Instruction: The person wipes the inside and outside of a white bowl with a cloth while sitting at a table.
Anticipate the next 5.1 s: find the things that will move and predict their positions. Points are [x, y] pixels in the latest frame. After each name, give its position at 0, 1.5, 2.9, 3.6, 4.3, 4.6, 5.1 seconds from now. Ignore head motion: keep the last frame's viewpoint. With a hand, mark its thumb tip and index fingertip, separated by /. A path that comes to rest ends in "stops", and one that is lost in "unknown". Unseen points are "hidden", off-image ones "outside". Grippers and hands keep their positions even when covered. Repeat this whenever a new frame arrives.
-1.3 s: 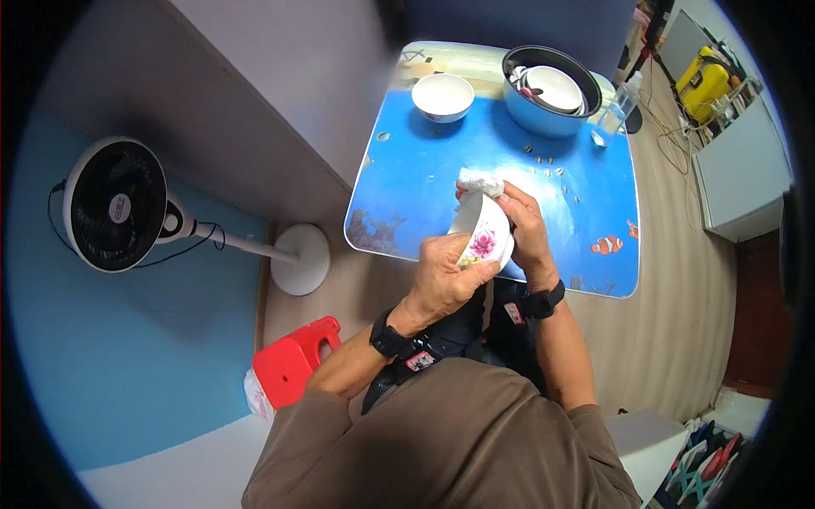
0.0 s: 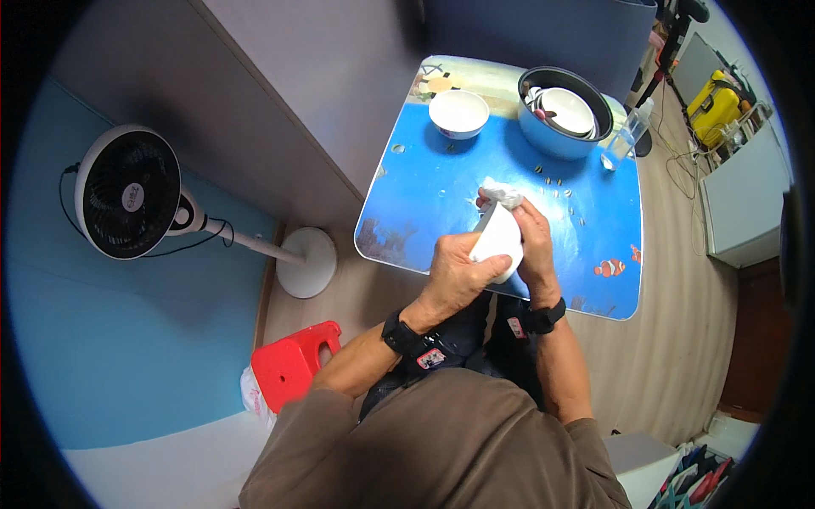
white bowl with pink flower: [498, 241] [471, 261] [472, 264] [467, 269] [472, 294] [475, 304] [468, 307]
crumpled white cloth: [500, 195] [530, 214] [495, 238] [488, 254] [493, 276] [514, 283] [502, 296]
left hand: [510, 258]/[506, 251] [463, 267]/[473, 258] [466, 259]/[473, 260] [469, 266]/[477, 264] [477, 296]/[484, 290] [474, 309]/[482, 301] [465, 311]/[473, 304]
right hand: [517, 207]/[492, 187] [541, 231]/[529, 191] [503, 223]/[492, 216] [496, 270]/[489, 248] [498, 288]/[498, 263] [521, 282]/[514, 269] [514, 303]/[504, 276]

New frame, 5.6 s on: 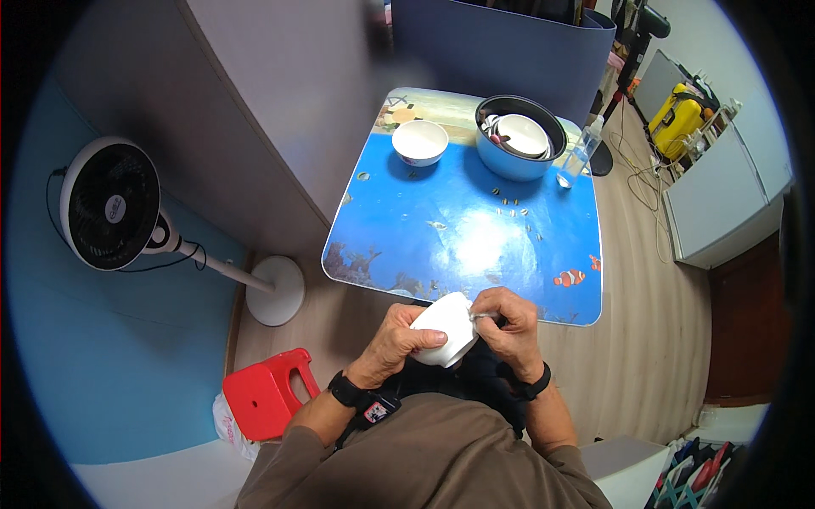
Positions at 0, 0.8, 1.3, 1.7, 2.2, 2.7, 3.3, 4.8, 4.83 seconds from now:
white bowl with pink flower: [443, 328] [436, 324] [434, 325] [433, 323] [451, 322] [437, 298] [454, 290] [466, 293] [462, 290]
crumpled white cloth: [479, 316] [463, 316] [462, 317] [458, 318] [474, 282] hidden hidden hidden hidden
left hand: [444, 333]/[450, 326] [437, 327]/[444, 323] [436, 329]/[444, 324] [436, 324]/[443, 318] [443, 346]/[447, 334] [436, 316]/[441, 312] [447, 320]/[450, 308] [475, 317]/[462, 316] [472, 315]/[460, 315]
right hand: [483, 314]/[475, 307] [470, 325]/[466, 306] [462, 323]/[463, 307] [459, 323]/[459, 312] [476, 286]/[470, 281] [467, 297]/[467, 289] [469, 257]/[465, 249] [492, 285]/[492, 275] [486, 292]/[486, 282]

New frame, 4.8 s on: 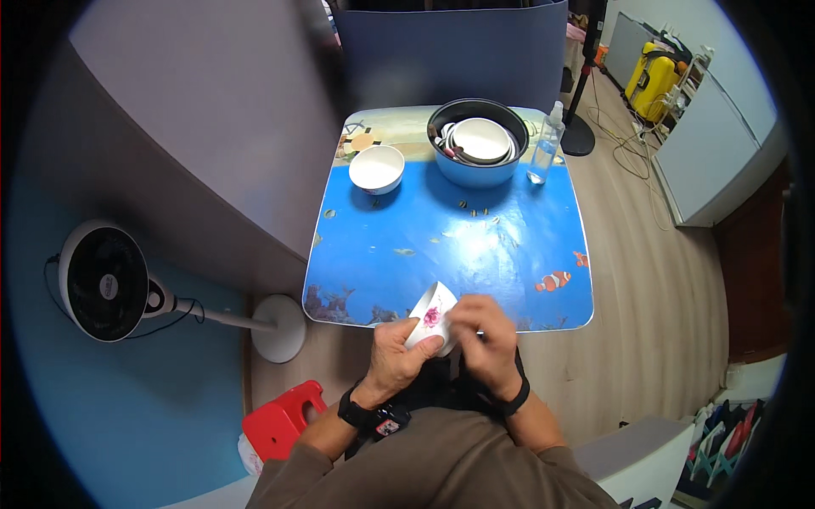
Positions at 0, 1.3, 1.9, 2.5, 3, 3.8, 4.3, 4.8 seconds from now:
white bowl with pink flower: [433, 318] [431, 314] [420, 313] [448, 336] [422, 330] [417, 319] [415, 316] [437, 309]
crumpled white cloth: hidden hidden hidden [450, 285] [454, 298] [459, 314] [466, 314] [482, 299]
left hand: [445, 342]/[435, 342] [431, 332]/[429, 330] [422, 327]/[425, 327] [448, 363]/[445, 356] [413, 345]/[422, 339] [381, 314]/[400, 297] [380, 312]/[401, 295] [409, 302]/[430, 285]
right hand: [458, 316]/[455, 307] [454, 301]/[451, 294] [444, 304]/[444, 299] [459, 284]/[452, 279] [446, 303]/[439, 298] [462, 317]/[459, 308] [471, 317]/[467, 308] [488, 296]/[485, 290]

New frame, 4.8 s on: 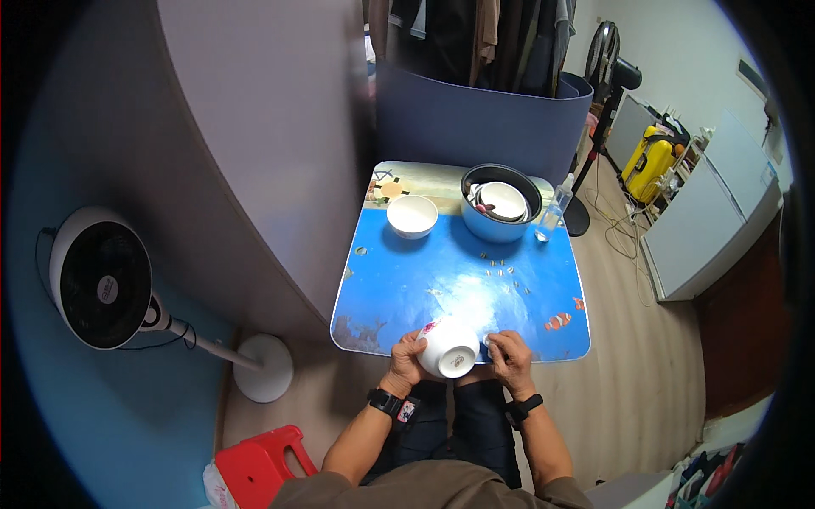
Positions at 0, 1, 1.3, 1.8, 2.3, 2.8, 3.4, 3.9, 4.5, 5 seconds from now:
white bowl with pink flower: [447, 347] [456, 380] [447, 384] [435, 382] [440, 394] [446, 382] [441, 391] [440, 383] [439, 389] [445, 395]
crumpled white cloth: [489, 342] hidden hidden hidden hidden hidden [452, 359] [448, 351] [448, 352] [473, 357]
left hand: [423, 337]/[442, 325] [453, 379]/[461, 369] [436, 391]/[447, 379] [436, 398]/[438, 390] [437, 411]/[439, 402] [435, 400]/[440, 384] [439, 389]/[443, 384] [439, 390]/[441, 387] [435, 404]/[441, 394] [420, 387]/[437, 372]
right hand: [494, 341]/[492, 334] [478, 358]/[475, 348] [473, 382]/[470, 372] [452, 386]/[451, 381] [452, 354]/[449, 349] [457, 348]/[447, 345] [460, 358]/[453, 353] [457, 357]/[452, 345] [451, 354]/[442, 345] [483, 362]/[478, 345]

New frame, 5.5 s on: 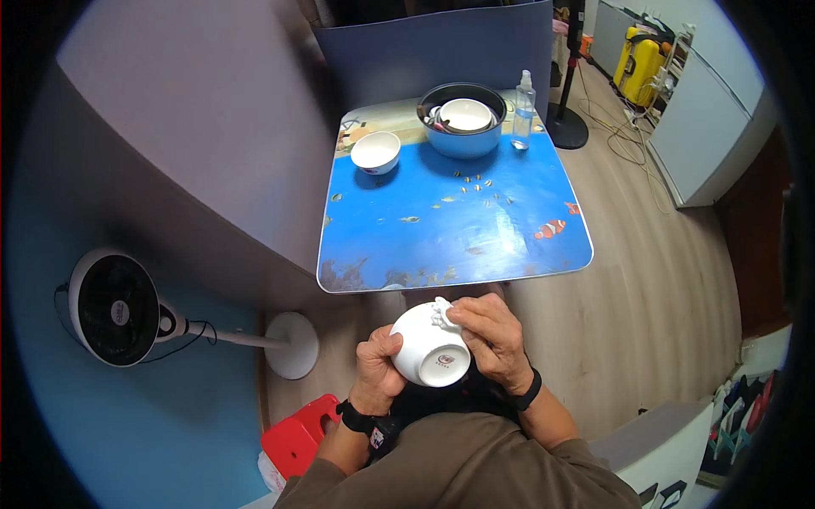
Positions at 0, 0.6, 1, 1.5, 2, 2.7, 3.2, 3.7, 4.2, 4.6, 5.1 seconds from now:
white bowl with pink flower: [430, 345] [427, 327] [410, 308] [395, 279] [407, 281] [413, 267] [415, 256] [436, 269] [433, 287] [431, 290] [406, 284]
crumpled white cloth: [444, 313] [431, 285] [450, 276] [432, 298] [437, 274] [406, 290] [452, 257] [466, 244] [454, 248] [459, 258] [443, 301]
left hand: [391, 333]/[418, 316] [380, 313]/[411, 295] [354, 297]/[385, 282] [346, 275]/[370, 259] [364, 272]/[388, 258] [372, 271]/[397, 257] [370, 256]/[391, 242] [393, 268]/[412, 258] [385, 271]/[411, 261] [384, 275]/[408, 264] [362, 271]/[384, 259]
right hand: [461, 326]/[453, 309] [447, 290]/[434, 276] [459, 283]/[452, 266] [438, 305]/[434, 287] [441, 284]/[440, 268] [412, 307]/[404, 291] [449, 273]/[449, 253] [470, 254]/[470, 239] [466, 246]/[457, 240] [471, 259]/[463, 250] [450, 306]/[445, 295]

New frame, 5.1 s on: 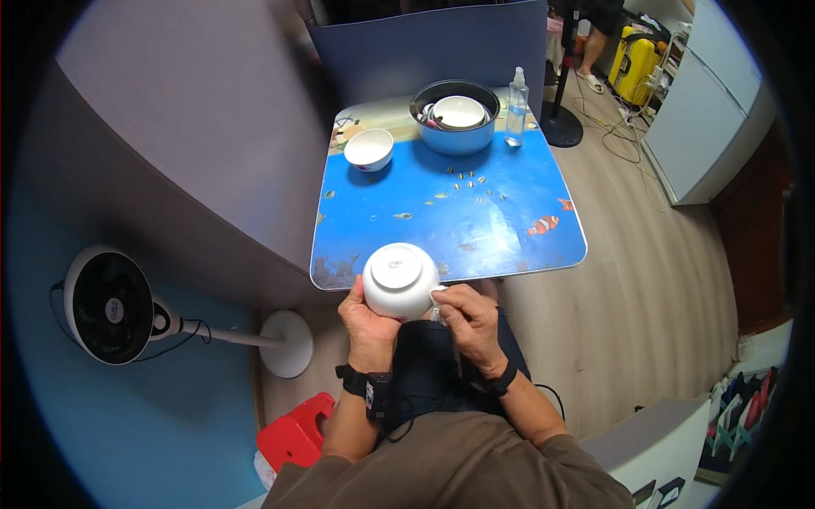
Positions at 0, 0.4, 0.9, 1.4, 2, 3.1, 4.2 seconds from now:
white bowl with pink flower: [400, 281] [414, 290] [413, 296] [440, 312] [427, 290] [416, 290] [405, 296]
crumpled white cloth: [437, 298] [457, 289] [448, 292] [463, 269] hidden hidden [433, 281]
left hand: [356, 268]/[378, 256] [368, 273]/[391, 263] [368, 281]/[391, 270] [398, 290]/[420, 280] [397, 280]/[409, 270] [407, 282]/[418, 276] [381, 284]/[397, 271]
right hand: [444, 303]/[439, 291] [460, 291]/[455, 274] [448, 295]/[448, 284] [468, 271]/[464, 265] [435, 316]/[428, 302] [436, 261]/[427, 251] [428, 283]/[430, 270]

